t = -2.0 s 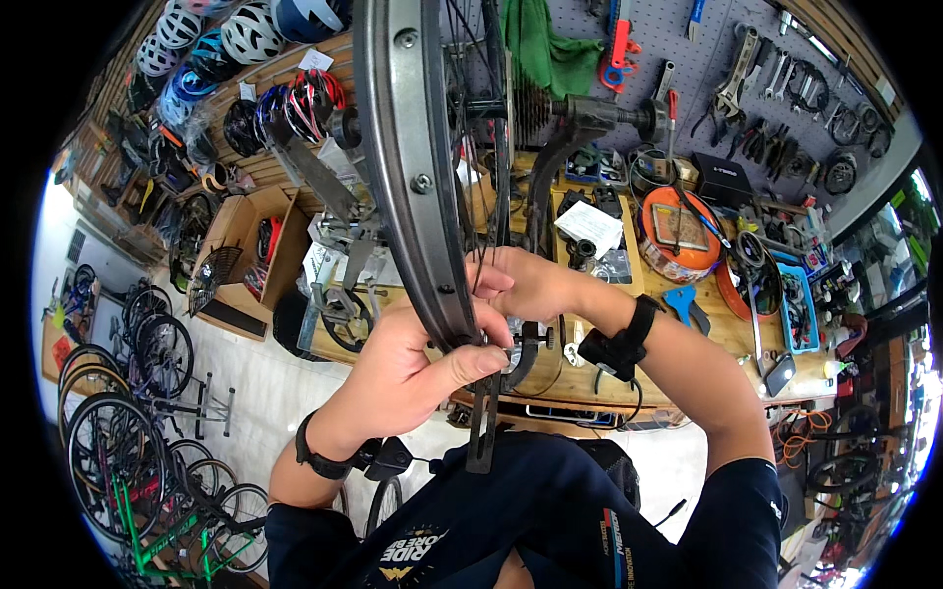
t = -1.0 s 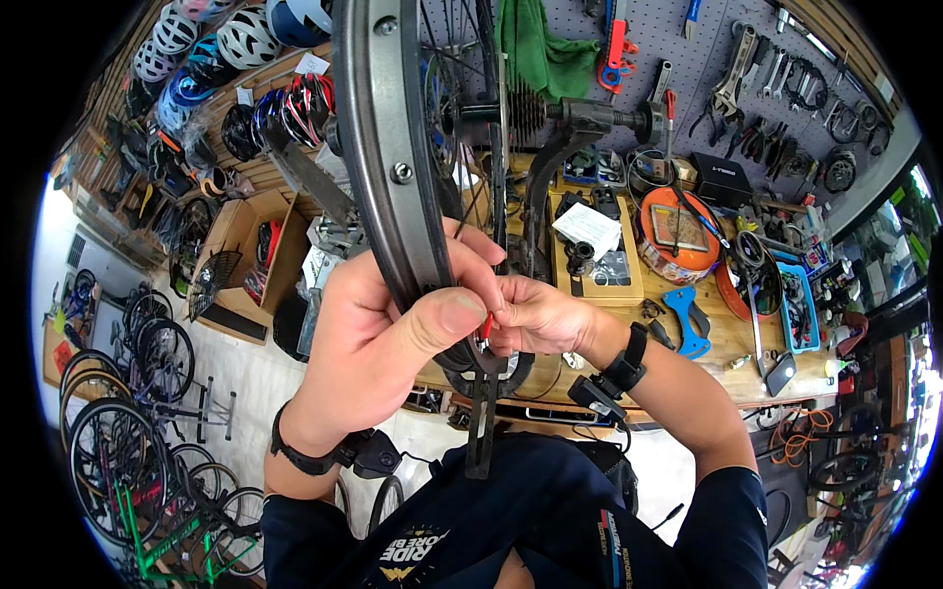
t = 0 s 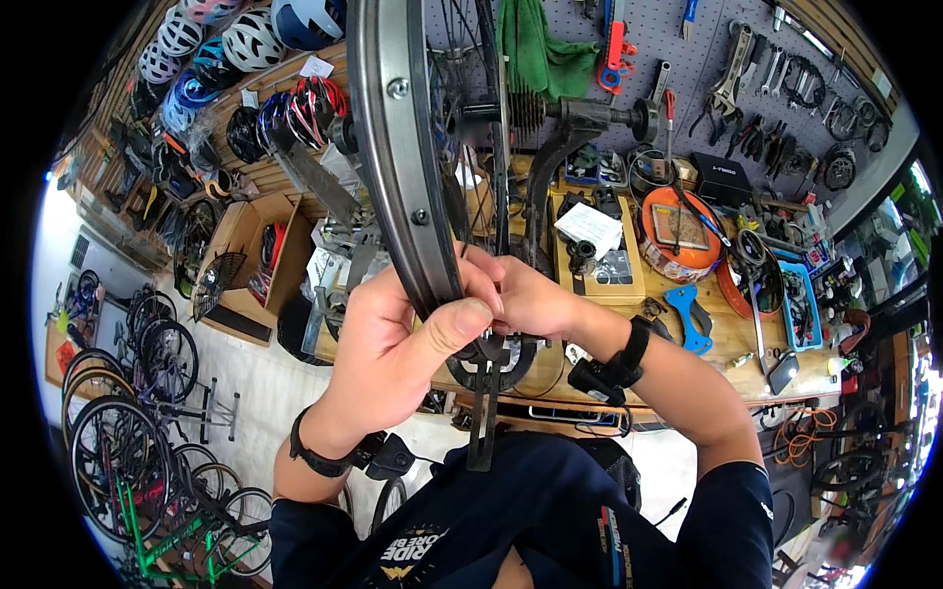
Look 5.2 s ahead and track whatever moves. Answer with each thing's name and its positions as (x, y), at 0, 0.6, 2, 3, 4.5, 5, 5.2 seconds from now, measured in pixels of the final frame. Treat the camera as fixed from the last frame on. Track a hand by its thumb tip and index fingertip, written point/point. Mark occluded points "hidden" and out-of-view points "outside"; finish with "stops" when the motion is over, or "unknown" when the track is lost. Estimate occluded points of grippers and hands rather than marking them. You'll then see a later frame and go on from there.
left hand: (483, 314)/(490, 305) (496, 339)/(494, 322) (477, 358)/(470, 329) (470, 361)/(468, 339) (471, 362)/(464, 336) (473, 360)/(468, 334) (469, 344)/(466, 315)
right hand: (462, 303)/(456, 301) (466, 312)/(487, 299) (486, 294)/(500, 291) (486, 307)/(464, 299) (452, 310)/(471, 307) (458, 308)/(469, 300) (464, 303)/(451, 297)

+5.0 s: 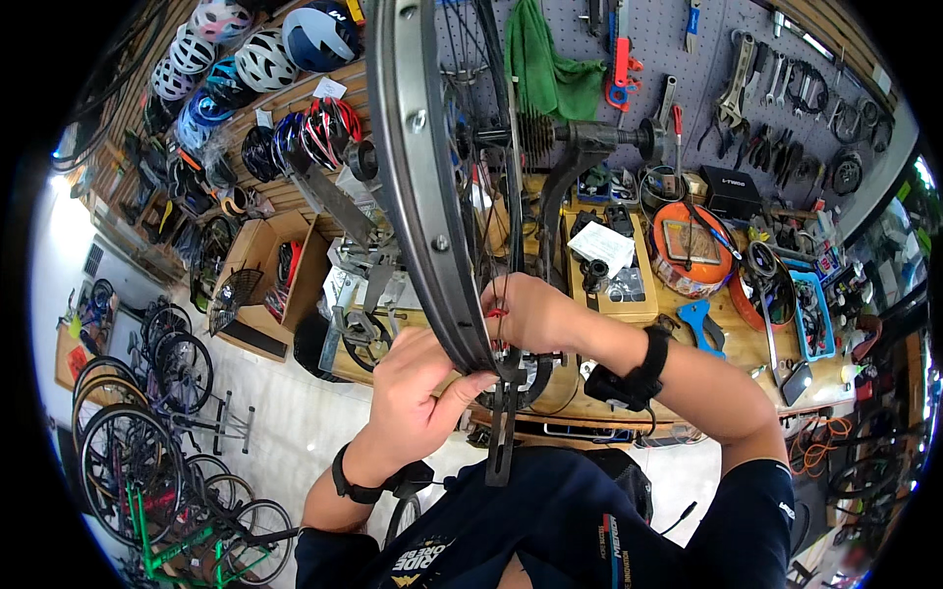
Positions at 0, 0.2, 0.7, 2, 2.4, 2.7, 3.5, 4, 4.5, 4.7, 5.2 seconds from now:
right hand: (476, 329)/(486, 321) (482, 326)/(469, 319) (509, 318)/(485, 326) (509, 326)/(488, 332) (521, 316)/(482, 326) (512, 319)/(486, 331) (483, 324)/(490, 322) (493, 321)/(493, 342) (485, 333)/(500, 315) (490, 332)/(486, 325) (508, 330)/(486, 334)

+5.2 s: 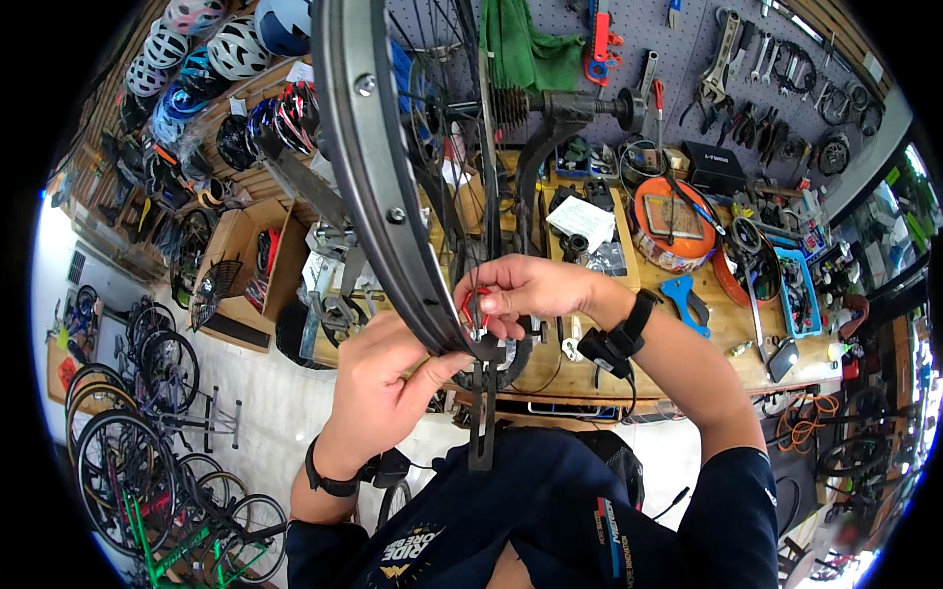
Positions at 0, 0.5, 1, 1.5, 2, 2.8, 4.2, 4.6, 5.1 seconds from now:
bicycle wheel with dark metal rim: (407, 156) (406, 151) (408, 151) (408, 158) (400, 155) (387, 157) (399, 155) (414, 148) (423, 128)
small red spoke wrench: (476, 306) (476, 306) (470, 287) (485, 302) (481, 298) (481, 306) (464, 300) (472, 294) (476, 297)
left hand: (458, 360)/(455, 338) (449, 343)/(445, 317) (447, 338)/(441, 315) (467, 361)/(473, 348) (465, 363)/(469, 347) (467, 367)/(459, 350) (467, 365)/(459, 352) (473, 364)/(467, 352) (460, 316)/(469, 295)
right hand: (480, 309)/(458, 313) (478, 298)/(450, 305) (443, 305)/(482, 312) (495, 306)/(499, 299) (494, 294)/(499, 292) (479, 298)/(467, 299) (453, 313)/(463, 307) (448, 309)/(458, 302) (467, 321)/(470, 326)

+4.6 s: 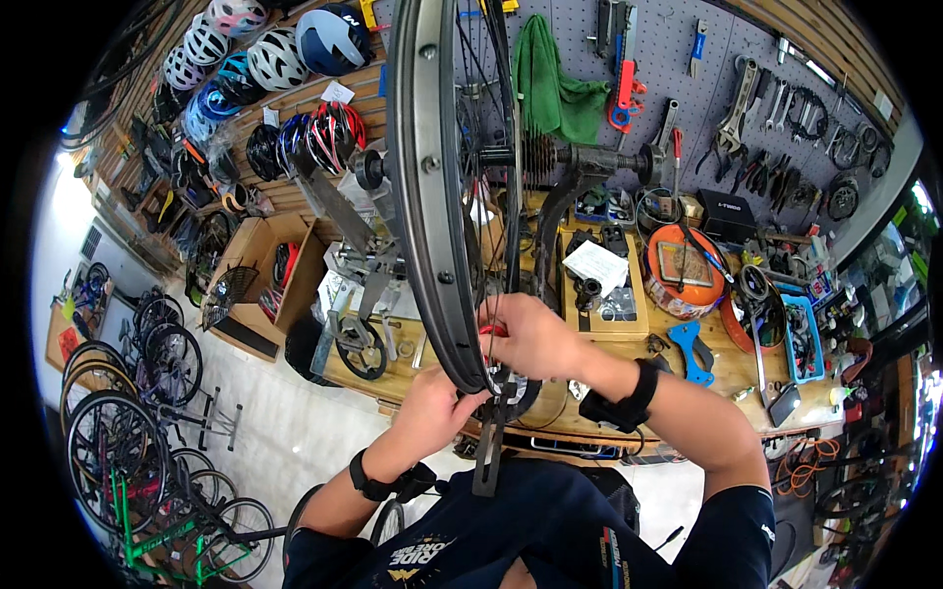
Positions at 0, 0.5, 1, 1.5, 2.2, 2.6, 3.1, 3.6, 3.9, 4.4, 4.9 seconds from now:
bicycle wheel with dark metal rim: (446, 188) (457, 171) (478, 165) (488, 164) (454, 195) (446, 205) (448, 199) (455, 183) (454, 181) (456, 158) (466, 150)
small red spoke wrench: (491, 331) (495, 335) (505, 345) (503, 342) (500, 338) (498, 335) (494, 359) (498, 342) (501, 335) (499, 331) (498, 326)
left hand: (486, 397)/(481, 384) (479, 351)/(488, 332) (486, 354)/(510, 352) (486, 344)/(517, 342) (447, 379)/(432, 271) (489, 395)/(484, 354) (487, 390)/(482, 344) (488, 391)/(488, 346) (495, 406)/(496, 380) (489, 397)/(490, 367) (482, 381)/(489, 342)
right hand: (468, 344)/(476, 337) (485, 356)/(487, 361) (559, 362)/(555, 364) (516, 343)/(492, 315) (501, 331)/(468, 330) (477, 350)/(484, 338) (490, 332)/(467, 345) (482, 344)/(485, 358) (485, 350)/(497, 334) (473, 352)/(466, 341) (498, 345)/(480, 341)

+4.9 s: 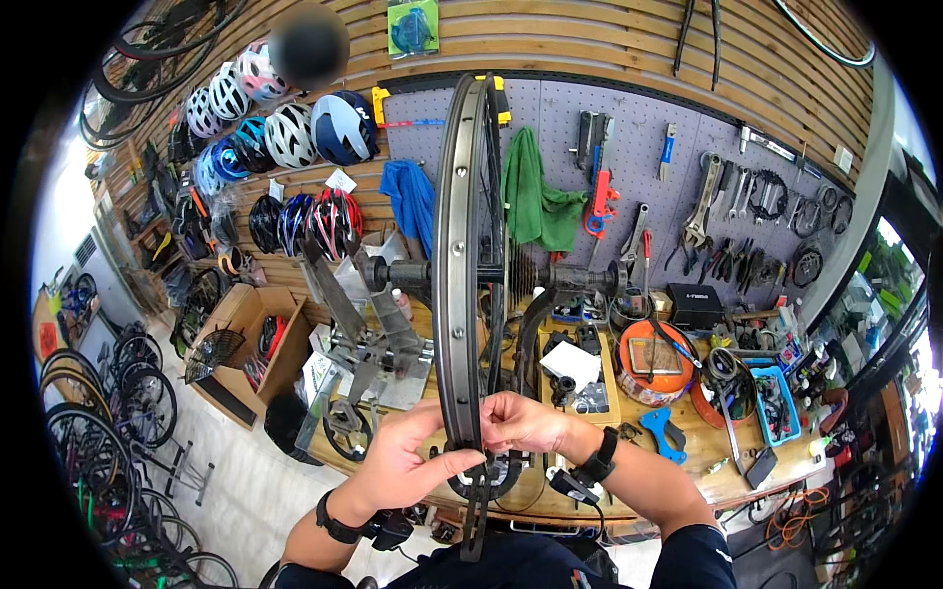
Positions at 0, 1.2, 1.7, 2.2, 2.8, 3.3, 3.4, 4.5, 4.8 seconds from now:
bicycle wheel with dark metal rim: (467, 274) (472, 286) (456, 311) (454, 313) (435, 308) (438, 301) (439, 301) (434, 310) (431, 311)
left hand: (475, 459)/(481, 429) (484, 475)/(491, 446) (480, 476)/(488, 453) (478, 473)/(484, 448) (475, 485)/(479, 457) (472, 481)/(468, 458) (474, 482)/(465, 457) (461, 475)/(439, 429) (460, 476)/(446, 443)
right hand: (485, 433)/(469, 429) (495, 435)/(470, 436) (475, 435)/(487, 424) (472, 438)/(463, 439) (468, 429)/(479, 436) (475, 419)/(484, 434) (473, 419)/(481, 434) (495, 425)/(486, 416) (484, 424)/(479, 420)

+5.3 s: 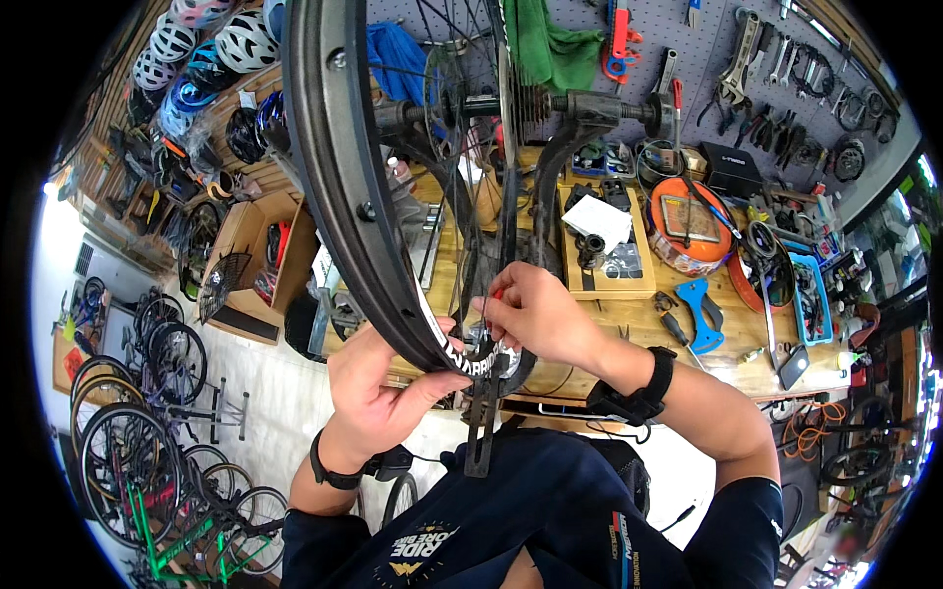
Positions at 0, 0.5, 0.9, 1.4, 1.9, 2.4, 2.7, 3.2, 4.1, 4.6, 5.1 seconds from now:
bicycle wheel with dark metal rim: (402, 162) (410, 156) (411, 154) (406, 141) (408, 139) (419, 158) (414, 152) (425, 156) (411, 130) (415, 136) (408, 160)
small red spoke wrench: (497, 299) (489, 306) (482, 299) (479, 312) (477, 313) (470, 312) (473, 315) (486, 323) (480, 304) (480, 299) (485, 312)
left hand: (466, 381)/(442, 335) (467, 378)/(443, 326) (464, 372)/(441, 321) (431, 324)/(407, 258) (421, 302)/(397, 216) (474, 310)/(483, 305) (470, 311)/(497, 308) (469, 325)/(495, 305) (445, 395)/(417, 301) (475, 381)/(455, 326) (467, 355)/(431, 287)
right hand: (479, 304)/(496, 312) (475, 309)/(495, 311) (460, 307)/(480, 292) (458, 307)/(444, 305) (488, 303)/(453, 315) (494, 308)/(489, 310) (557, 290)/(550, 296) (501, 306)/(497, 271) (456, 311)/(467, 303) (457, 311)/(478, 296) (482, 310)/(461, 323)

